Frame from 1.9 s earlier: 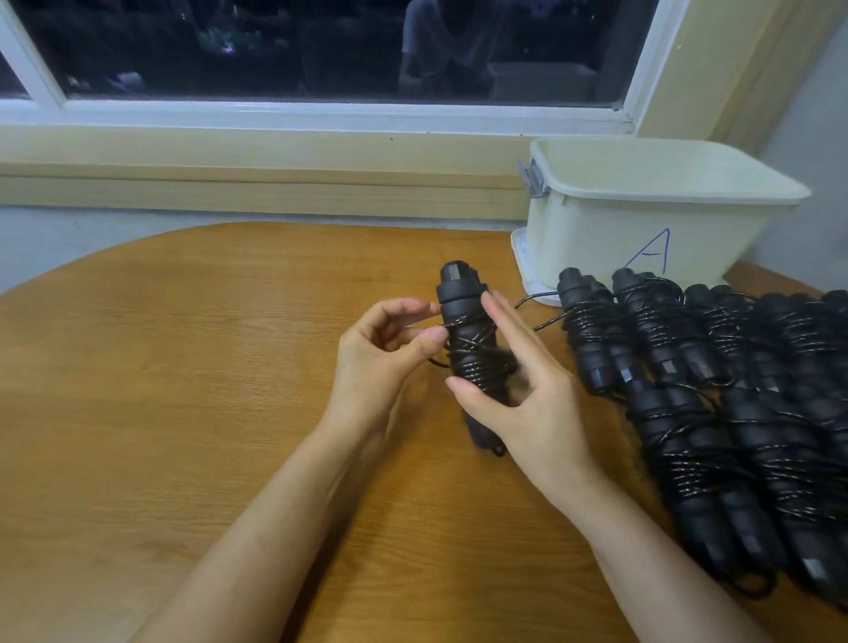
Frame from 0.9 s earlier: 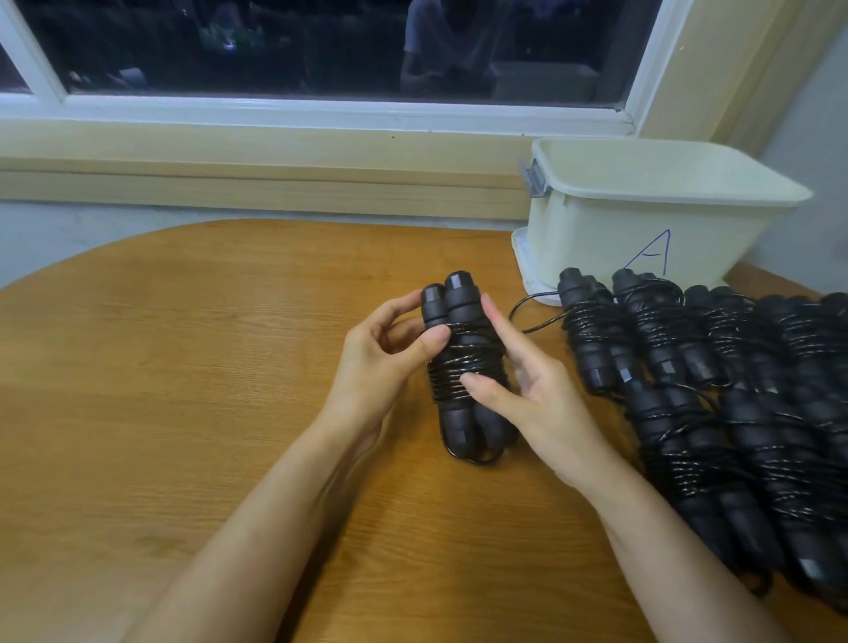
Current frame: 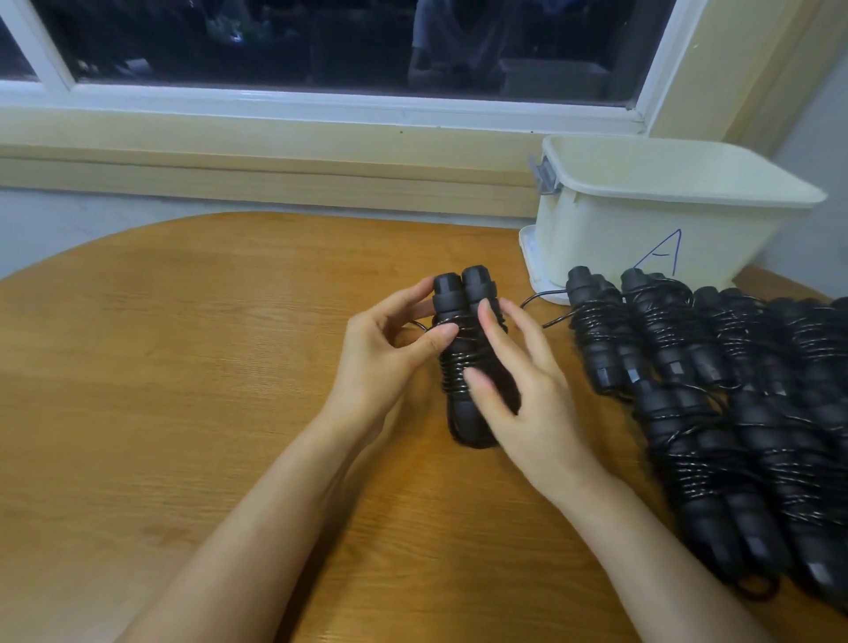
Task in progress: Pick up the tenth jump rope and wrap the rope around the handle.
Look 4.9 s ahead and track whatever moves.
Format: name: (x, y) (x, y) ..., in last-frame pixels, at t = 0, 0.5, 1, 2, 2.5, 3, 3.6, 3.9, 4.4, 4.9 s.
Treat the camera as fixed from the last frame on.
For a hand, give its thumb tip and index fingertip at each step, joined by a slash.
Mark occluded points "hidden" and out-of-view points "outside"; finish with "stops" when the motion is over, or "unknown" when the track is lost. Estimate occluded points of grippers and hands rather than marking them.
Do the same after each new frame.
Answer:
black jump rope: (473, 355) (491, 344) (480, 355) (473, 352) (472, 358) (485, 357) (496, 347) (495, 348) (491, 353) (479, 353)
left hand: (449, 338)/(431, 282) (459, 339)/(440, 284) (451, 319)/(448, 288) (452, 322)/(432, 281) (468, 333)/(438, 285) (465, 345)/(460, 333) (479, 349)/(462, 314) (465, 346)/(464, 304) (468, 339)/(445, 278) (455, 330)/(436, 271)
right hand: (464, 367)/(480, 297) (456, 380)/(489, 300) (457, 381)/(479, 298) (461, 375)/(480, 285) (467, 378)/(470, 297) (450, 402)/(494, 299) (466, 386)/(509, 290) (463, 386)/(512, 291) (463, 380)/(503, 287) (455, 380)/(487, 287)

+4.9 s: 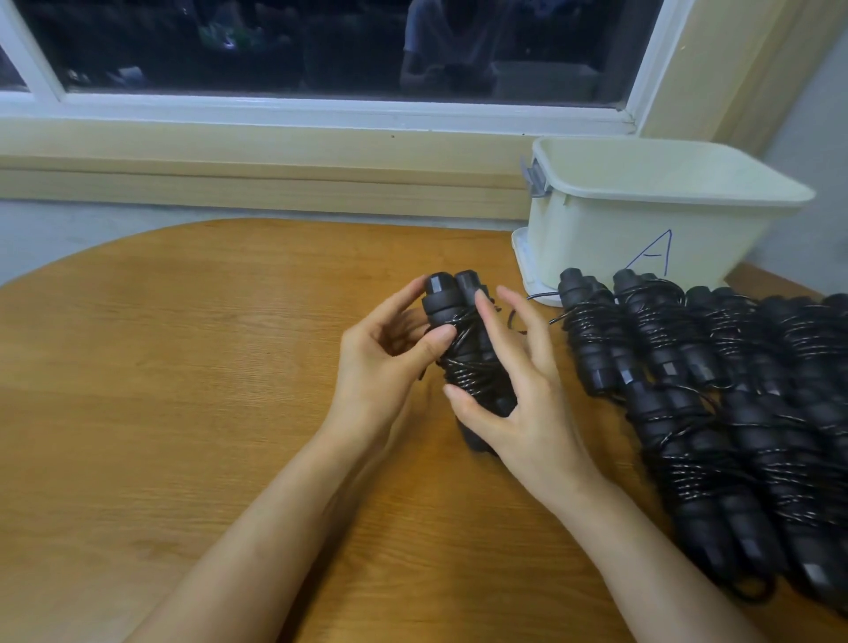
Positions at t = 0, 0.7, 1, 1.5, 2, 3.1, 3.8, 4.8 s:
black jump rope: (469, 358) (480, 350) (489, 348) (483, 361) (475, 365) (494, 369) (466, 376) (448, 407)
left hand: (445, 335)/(425, 276) (461, 348)/(438, 285) (450, 334)/(448, 291) (442, 324)/(439, 332) (447, 333)/(441, 287) (451, 341)/(469, 299) (414, 308)/(429, 324) (403, 296)/(422, 287)
right hand: (446, 386)/(476, 292) (454, 372)/(479, 297) (468, 362)/(489, 298) (462, 371)/(483, 305) (463, 363)/(475, 294) (466, 377)/(481, 301) (449, 400)/(449, 319) (456, 410)/(441, 325)

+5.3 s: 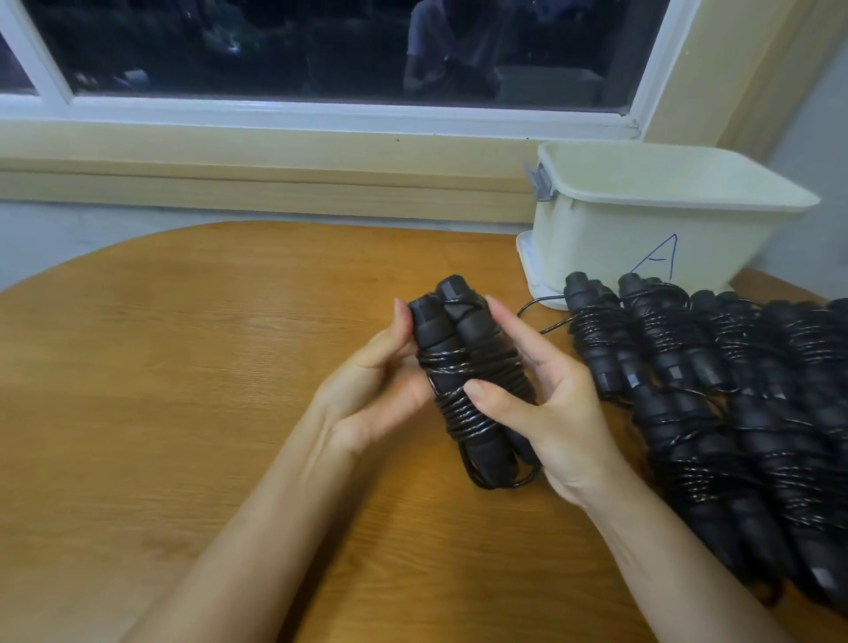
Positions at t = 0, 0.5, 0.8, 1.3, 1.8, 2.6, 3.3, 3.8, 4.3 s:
black jump rope: (472, 384) (469, 394) (482, 375) (475, 374) (456, 402) (470, 398) (466, 373) (465, 371) (456, 399)
left hand: (424, 298)/(483, 302) (398, 289)/(406, 258) (428, 304)/(441, 295) (420, 320)/(426, 295) (420, 341)/(426, 325) (441, 314)/(455, 322) (380, 284)/(417, 300) (385, 289)/(427, 293) (393, 302)/(433, 327)
right hand: (463, 390)/(483, 302) (449, 408)/(473, 318) (460, 400)/(483, 314) (461, 406)/(471, 315) (444, 433)/(450, 335) (449, 425)/(459, 324) (517, 340)/(466, 378) (513, 348)/(496, 384) (435, 449)/(446, 331)

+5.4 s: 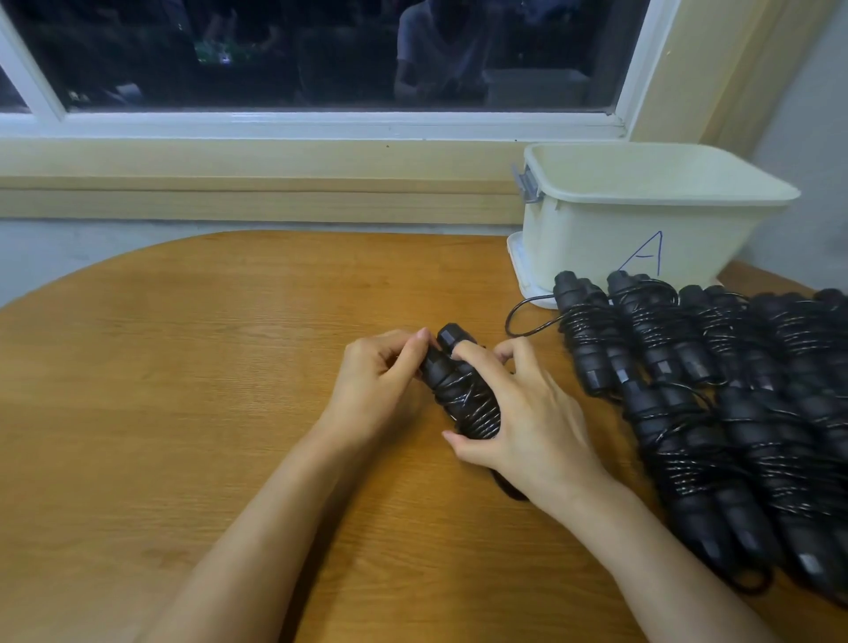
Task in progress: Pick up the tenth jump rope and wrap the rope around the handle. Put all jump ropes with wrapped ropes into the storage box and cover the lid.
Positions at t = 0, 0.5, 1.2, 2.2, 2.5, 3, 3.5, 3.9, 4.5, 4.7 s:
black jump rope: (466, 400) (472, 394) (593, 451) (595, 435) (595, 435) (595, 435) (595, 435) (595, 435) (590, 403) (602, 438)
cream plastic storage box marked A: (649, 220) (649, 220) (649, 220) (649, 220) (646, 201) (548, 98) (254, 366) (256, 375) (308, 347) (310, 345)
left hand: (423, 327)/(435, 358) (413, 319)/(450, 314) (634, 553)/(566, 403) (623, 236)/(596, 153) (594, 219)/(593, 184) (431, 217)/(437, 163) (107, 407)/(73, 316) (68, 470)/(81, 326) (121, 424)/(153, 317) (125, 415)/(159, 313)
right hand: (440, 444)/(452, 354) (433, 419)/(468, 314) (649, 457)/(607, 361) (660, 235)/(691, 146) (638, 228)/(649, 196) (529, 212)/(555, 178) (311, 459)/(319, 439) (356, 456)/(338, 393) (580, 462)/(585, 373) (598, 460)/(631, 376)

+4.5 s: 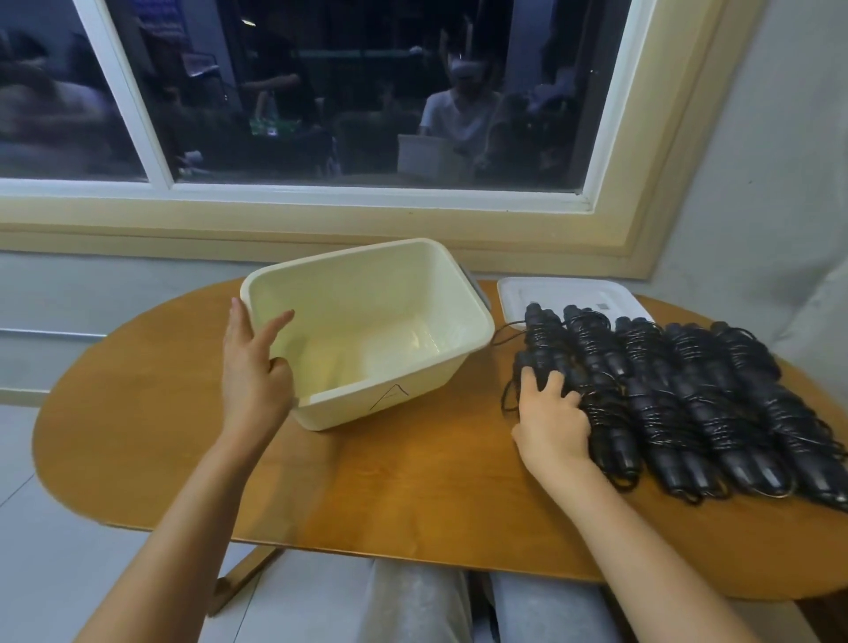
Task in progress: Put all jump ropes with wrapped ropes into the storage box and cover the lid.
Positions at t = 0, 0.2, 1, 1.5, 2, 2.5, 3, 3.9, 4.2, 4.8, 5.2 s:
black jump rope: (538, 384) (544, 405) (363, 340) (358, 357) (369, 363) (365, 354) (358, 354) (362, 354) (361, 355) (347, 338) (345, 339)
black jump rope: (610, 427) (610, 427) (610, 427) (610, 427) (610, 427) (610, 427) (600, 400) (577, 339) (429, 318) (405, 345) (401, 346)
cream plastic storage box marked A: (367, 331) (368, 331) (425, 321) (426, 323) (430, 326) (432, 335) (415, 325) (413, 325) (422, 327) stops
left hand: (267, 366)/(286, 311) (270, 362)/(290, 310) (328, 325)/(318, 292) (332, 331)/(328, 301) (348, 355)/(369, 297) (385, 369)/(373, 327) (384, 365)/(379, 326) (386, 363)/(382, 328) (382, 370)/(372, 304) (413, 335)/(400, 282) (425, 357)/(421, 313)
right hand: (528, 418)/(532, 362) (535, 410)/(560, 364) (351, 359)/(370, 312) (350, 358)/(364, 330) (394, 366)/(375, 326) (401, 376)/(399, 383) (529, 372)/(524, 344) (566, 342)/(589, 292) (411, 330)/(437, 275) (432, 282)/(409, 308) (435, 361)/(431, 366)

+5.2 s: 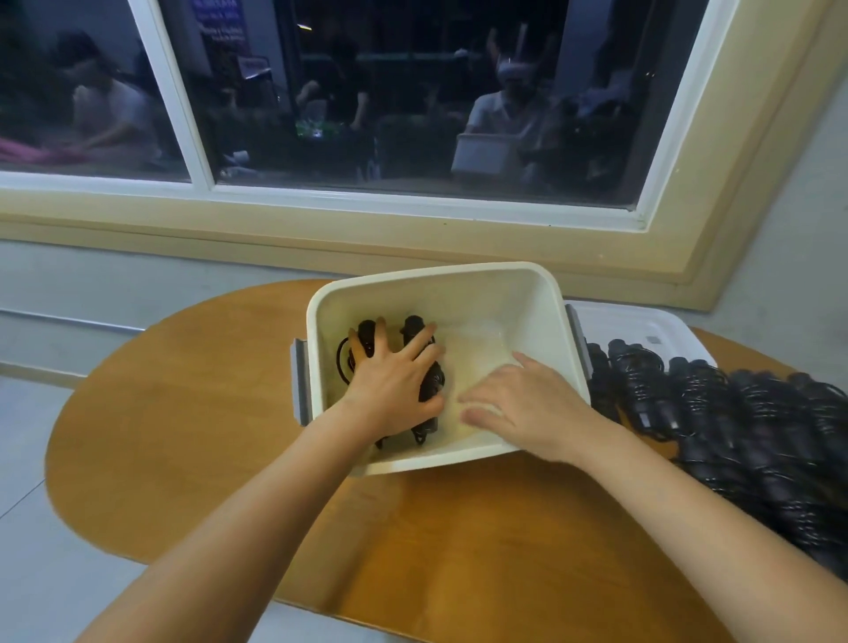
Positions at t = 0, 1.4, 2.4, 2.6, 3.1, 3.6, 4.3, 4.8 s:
black jump rope: (423, 377) (404, 372) (409, 373) (405, 372) (402, 365) (404, 359) (383, 358) (370, 353)
black jump rope: (722, 477) (722, 477) (467, 359) (444, 364) (442, 371) (446, 367) (427, 366) (414, 360)
cream plastic storage box marked A: (445, 365) (415, 355) (429, 363) (432, 364) (434, 365) (432, 358) (414, 353) (391, 349)
left hand: (448, 393)/(447, 342) (433, 414)/(427, 360) (439, 425)/(406, 314) (443, 426)/(410, 315) (465, 387)/(456, 332) (467, 381)/(473, 349) (455, 397)/(445, 357) (441, 393)/(433, 355)
right hand: (457, 410)/(454, 405) (647, 493)/(718, 442) (448, 350)/(477, 305) (429, 359)/(453, 337) (456, 354)/(448, 345) (482, 441)/(512, 431) (498, 407)/(494, 386) (557, 399)/(592, 339)

